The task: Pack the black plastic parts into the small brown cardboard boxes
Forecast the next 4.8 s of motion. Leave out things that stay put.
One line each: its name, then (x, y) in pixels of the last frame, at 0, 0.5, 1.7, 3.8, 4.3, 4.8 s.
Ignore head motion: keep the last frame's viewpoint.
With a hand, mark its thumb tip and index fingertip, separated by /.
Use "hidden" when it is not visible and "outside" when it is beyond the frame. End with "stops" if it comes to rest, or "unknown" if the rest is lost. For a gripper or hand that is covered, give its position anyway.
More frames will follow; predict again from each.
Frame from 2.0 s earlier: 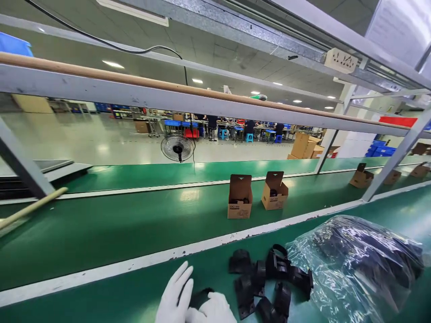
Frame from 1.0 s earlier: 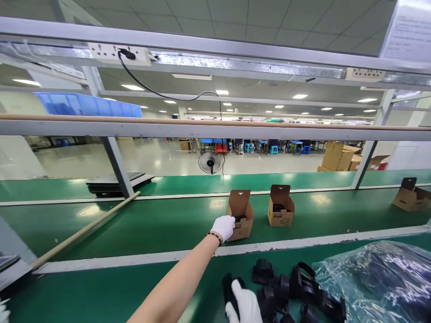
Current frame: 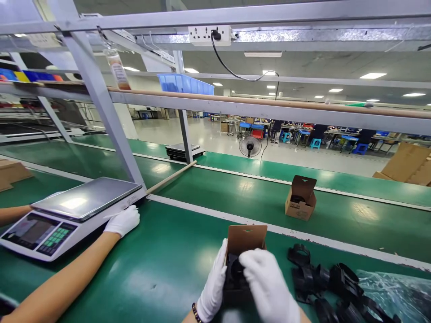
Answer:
small brown cardboard box: (244, 265) (250, 269) (246, 267) (88, 187) stops
small brown cardboard box: (300, 200) (300, 200) (300, 200) (251, 228) (248, 251) (245, 249)
black plastic ring bracket: (304, 283) (304, 283) (304, 283) hidden (245, 263) (246, 264)
left hand: (221, 259)/(224, 239) (237, 276)/(235, 257) (236, 282)/(236, 253) (233, 249)/(237, 230) (228, 264)/(224, 242) (217, 252)/(217, 233)
right hand: (257, 270)/(249, 260) (256, 283)/(264, 254) (249, 302)/(246, 291) unknown

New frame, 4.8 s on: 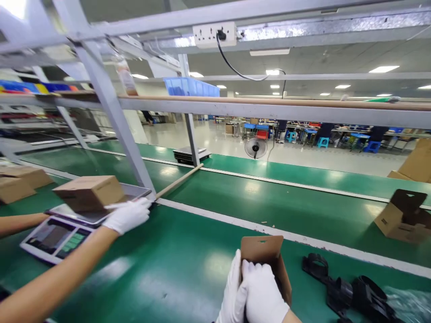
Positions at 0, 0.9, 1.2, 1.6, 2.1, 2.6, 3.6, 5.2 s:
small brown cardboard box: (265, 271) (266, 279) (268, 293) (266, 286) (267, 285) (264, 281) (263, 278) (92, 200)
small brown cardboard box: (404, 219) (404, 219) (404, 219) (404, 219) (404, 219) (404, 219) (404, 219) (286, 209)
left hand: (229, 263)/(228, 242) (253, 281)/(242, 252) (258, 320)/(256, 277) (256, 316)/(258, 275) (249, 294)/(252, 265) (250, 291)/(251, 260) (246, 289)/(252, 264) (263, 213)/(264, 218)
right hand: (249, 283)/(244, 270) (277, 275)/(281, 254) outside/(276, 279) (280, 308)/(276, 287) (274, 316)/(265, 306) (269, 309)/(266, 298) (270, 296)/(268, 277) unknown

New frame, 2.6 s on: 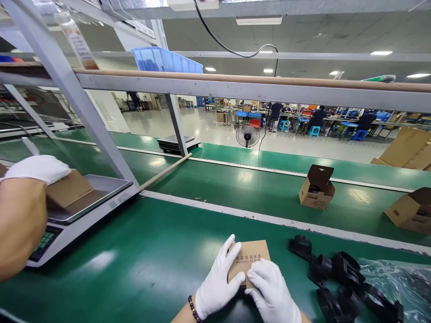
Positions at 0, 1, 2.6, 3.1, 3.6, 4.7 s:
small brown cardboard box: (248, 265) (247, 261) (36, 197) stops
small brown cardboard box: (317, 190) (317, 190) (264, 197) (247, 241) (245, 264) (253, 261)
black plastic ring bracket: (300, 246) (300, 246) hidden hidden (282, 271) (249, 267)
left hand: (237, 273)/(238, 246) (233, 271)/(239, 249) (250, 200)/(252, 205) (260, 268)/(255, 262) (284, 303)/(273, 276) (237, 260)/(229, 237)
right hand: (254, 287)/(251, 278) (256, 276)/(254, 260) unknown

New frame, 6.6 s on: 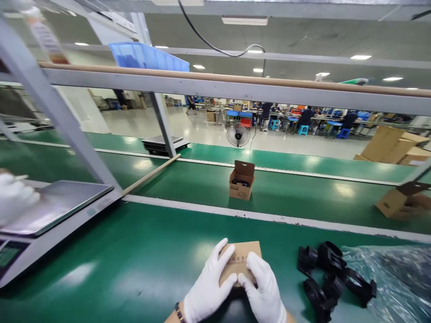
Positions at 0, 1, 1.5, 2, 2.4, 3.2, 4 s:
small brown cardboard box: (240, 263) outside stops
small brown cardboard box: (241, 183) (228, 202) (223, 209) (245, 253) (244, 245) (244, 250) (244, 257)
black plastic ring bracket: (319, 299) hidden hidden (272, 260) (240, 241) (245, 256) hidden

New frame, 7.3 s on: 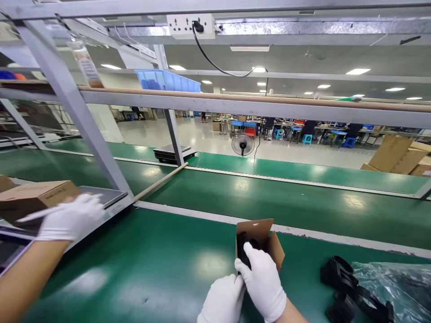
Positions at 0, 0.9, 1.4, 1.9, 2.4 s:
small brown cardboard box: (259, 249) (261, 272) (260, 277) (257, 270) (256, 269)
black plastic ring bracket: (248, 251) (257, 274) hidden hidden hidden
left hand: (234, 286)/(240, 284) (242, 262)/(246, 245) (252, 311)/(255, 263) (249, 295)/(255, 266) (243, 280)/(243, 248)

